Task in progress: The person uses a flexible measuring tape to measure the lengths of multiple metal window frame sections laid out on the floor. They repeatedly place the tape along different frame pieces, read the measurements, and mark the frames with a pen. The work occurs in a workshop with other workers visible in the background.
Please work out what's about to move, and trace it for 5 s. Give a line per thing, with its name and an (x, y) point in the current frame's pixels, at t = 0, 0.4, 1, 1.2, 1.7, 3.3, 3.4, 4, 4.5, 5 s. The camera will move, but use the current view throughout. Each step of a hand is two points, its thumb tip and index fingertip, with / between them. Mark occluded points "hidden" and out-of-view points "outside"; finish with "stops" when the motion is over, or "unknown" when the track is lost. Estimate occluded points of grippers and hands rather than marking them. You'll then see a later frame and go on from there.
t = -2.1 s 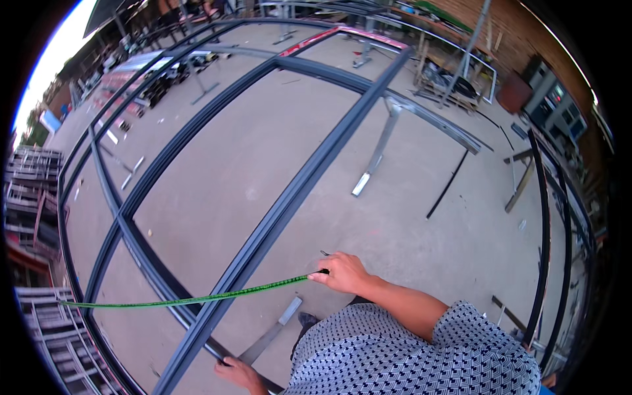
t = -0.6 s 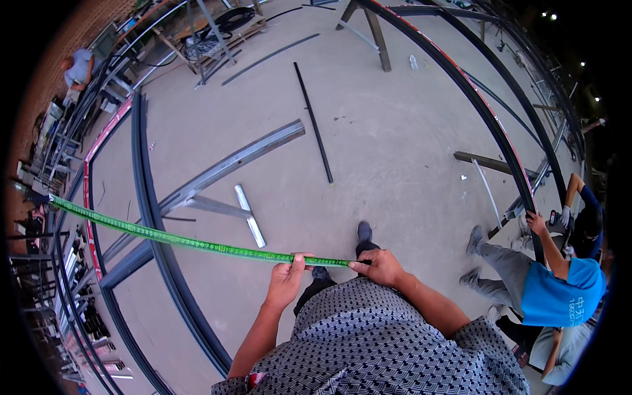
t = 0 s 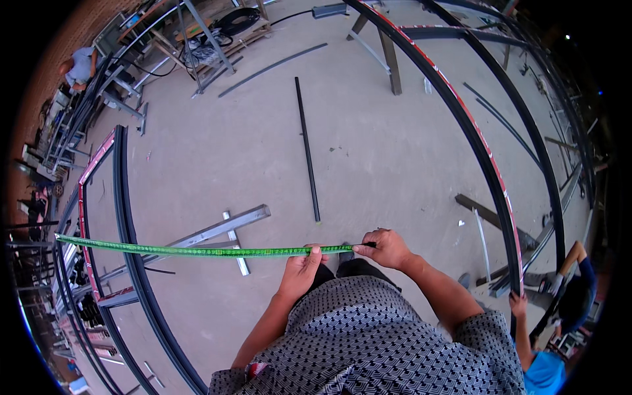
black tape measure with green blade: (368, 246) (371, 199) (339, 126) (315, 105) (256, 92) (129, 177) (127, 179) (140, 228) (131, 244) (130, 246)
left hand: (317, 249)/(325, 252) (327, 193)/(333, 202) (306, 125)/(315, 134) (290, 110)/(301, 123) (234, 98)/(248, 102) (125, 207)/(132, 194) (123, 212)/(130, 198) (138, 267)/(143, 252) (127, 277)/(133, 263) (121, 271)/(133, 259)
right hand: (356, 250)/(365, 248) (361, 205)/(371, 208) (331, 132)/(340, 136) (308, 112)/(317, 115) (255, 102)/(264, 102) (127, 178)/(130, 189) (125, 181)/(129, 191) (130, 214)/(143, 207) (139, 214)/(152, 198) (140, 211)/(150, 193)

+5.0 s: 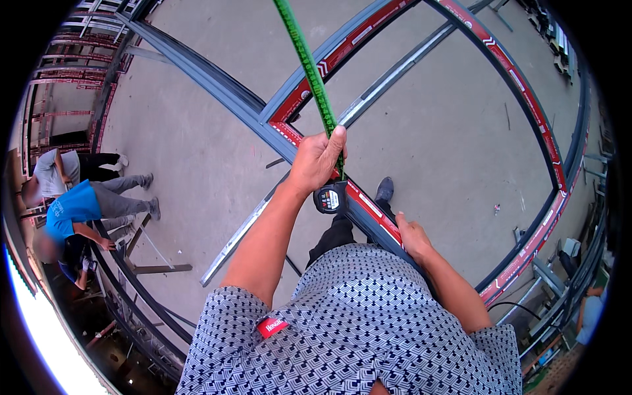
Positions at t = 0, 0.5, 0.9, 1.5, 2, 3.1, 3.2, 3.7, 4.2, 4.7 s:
black tape measure with green blade: (330, 198) (337, 203) (337, 204) (323, 196) (317, 194) (315, 197) (320, 199) (332, 199) (338, 197) (343, 199)
left hand: (342, 128)/(341, 158) (349, 134)/(340, 161) (343, 132)/(334, 158) (330, 125)/(324, 150) (329, 123)/(323, 148) (326, 126)/(316, 149) (332, 129)/(319, 154) (345, 131)/(331, 154) (350, 130)/(338, 150) (353, 129)/(343, 157)
right hand: (401, 211)/(399, 236) (402, 213)/(403, 238) (402, 209)/(398, 233) (460, 248)/(458, 239) (529, 247)/(537, 228) (439, 267)/(432, 264) (441, 267)/(432, 266) (442, 258)/(432, 260) (516, 216)/(512, 201) (439, 252)/(433, 252)

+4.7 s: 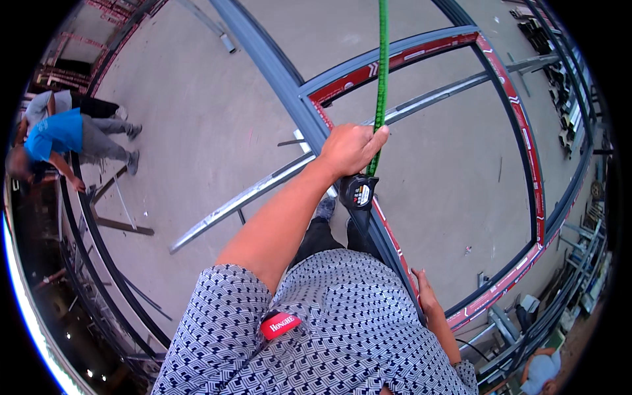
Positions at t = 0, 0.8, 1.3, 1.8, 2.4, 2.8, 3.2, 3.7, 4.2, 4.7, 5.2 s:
black tape measure with green blade: (357, 192) (312, 209) (309, 222) (329, 231) (329, 234) (337, 242) (368, 261) (393, 302) (413, 324) (438, 329) (452, 328)
short grey metal profile with red film: (380, 219) (374, 183) (409, 190) (405, 182) (393, 175) (396, 165) (377, 163) (438, 233) (468, 281) (487, 283) (493, 268)
left hand: (389, 130)/(366, 153) (277, 153)/(288, 176) (289, 163)/(305, 187) (322, 168)/(332, 194) (321, 173)/(330, 198) (335, 181)/(340, 208) (386, 213)/(385, 224) (426, 263)/(419, 268) (451, 293)/(431, 302) (469, 306)/(451, 314) (479, 303)/(468, 311)
right hand: (420, 270)/(411, 271) (365, 169)/(373, 172) (399, 195)/(405, 200) (419, 250)/(423, 252) (420, 247)/(427, 248) (410, 258)/(419, 254) (386, 262)/(396, 252) (407, 302)/(416, 294) (418, 331)/(426, 328) (443, 330)/(447, 328) (462, 318)/(467, 314)

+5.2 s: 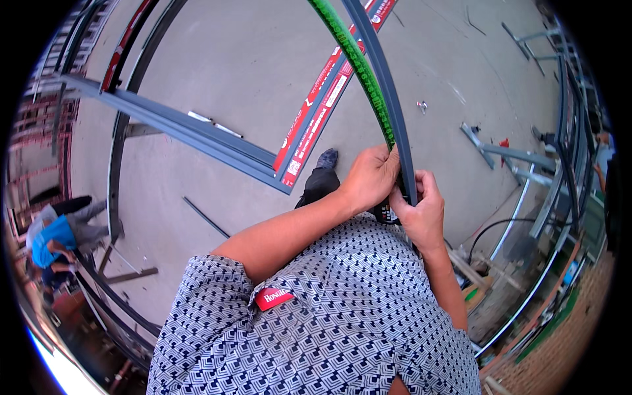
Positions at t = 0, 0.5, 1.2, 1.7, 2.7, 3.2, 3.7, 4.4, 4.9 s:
black tape measure with green blade: (387, 210) (417, 199) (438, 142) (434, 98) (414, 45) (390, 31) (371, 19) (346, 21) (324, 21)
short grey metal profile with red film: (388, 89) (356, 69) (439, 17) outside outside (272, 10) (264, 1) outside (305, 12)
left hand: (401, 148)/(402, 171) (398, 143)/(395, 154) (322, 146)/(295, 139) (319, 150)/(288, 134) (364, 15)/(372, 21) (331, 14)/(348, 23) (350, 8)/(355, 27) (325, 13)/(343, 23) (304, 24)/(324, 18)
right hand: (395, 187)/(406, 178) (418, 173)/(420, 169) (442, 110)/(442, 113) (425, 69)/(423, 70) (391, 30)/(387, 34) (362, 20)/(364, 22) (346, 5)/(344, 8) outside/(349, 4) (362, 16)/(348, 13)

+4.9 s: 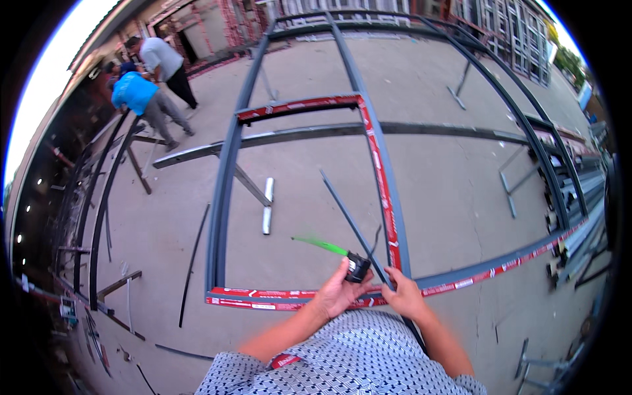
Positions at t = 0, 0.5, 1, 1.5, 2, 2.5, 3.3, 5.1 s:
black tape measure with green blade: (357, 268) (369, 263) (370, 265) (369, 274) (386, 262) (406, 270) (427, 300) (467, 321)
short grey metal profile with red film: (363, 242) (323, 243) (311, 249) (318, 254) (336, 265) (351, 273) (348, 277) (296, 226)
left hand: (342, 258)/(362, 263) (357, 255)/(371, 261) (362, 256)/(372, 263) (368, 261)/(373, 271) (366, 264)/(372, 274) (365, 275)/(366, 271) (364, 275)/(365, 270) (308, 212)/(311, 212)
right hand: (383, 286)/(386, 270) (367, 288)/(374, 270) (361, 277)/(392, 243) (357, 280)/(376, 266) (376, 264)/(385, 266) (397, 275)/(410, 268) (420, 295)/(418, 295) (468, 303)/(467, 305)

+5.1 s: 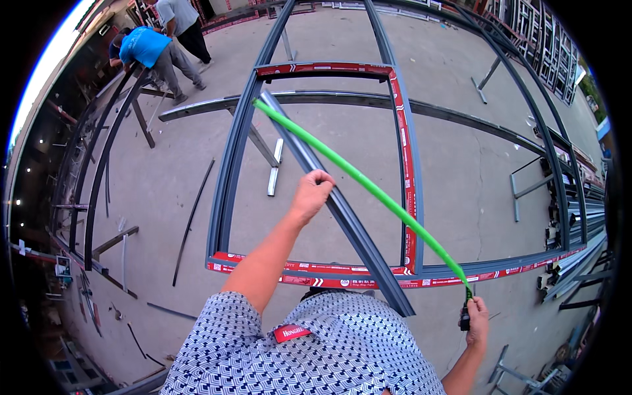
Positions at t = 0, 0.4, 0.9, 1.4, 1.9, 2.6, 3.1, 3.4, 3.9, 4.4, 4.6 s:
black tape measure with green blade: (466, 317) (447, 325) (449, 326) (441, 332) (430, 336) (427, 324) (424, 315) (437, 320) (447, 326) (445, 309) (452, 300)
short grey metal profile with red film: (334, 200) (272, 206) (278, 222) (290, 237) (314, 238) stops
left hand: (327, 181)/(330, 181) (257, 171)/(259, 173) (247, 180)/(244, 172) (269, 206)/(242, 193) (319, 222)/(308, 211) (372, 226)/(362, 225) (356, 204)/(356, 208) (372, 190)/(364, 190) (412, 192)/(408, 197) (455, 275)/(448, 276) (458, 274)/(452, 276)
right hand: (470, 299)/(468, 301) (451, 308)/(449, 310) (449, 310)/(448, 311) (439, 317)/(439, 318) (428, 324)/(427, 326) (423, 322)/(423, 321) (424, 318)/(423, 316) (422, 321)/(426, 315) (431, 324)/(432, 320) (443, 296)/(438, 297) (455, 288)/(450, 287)

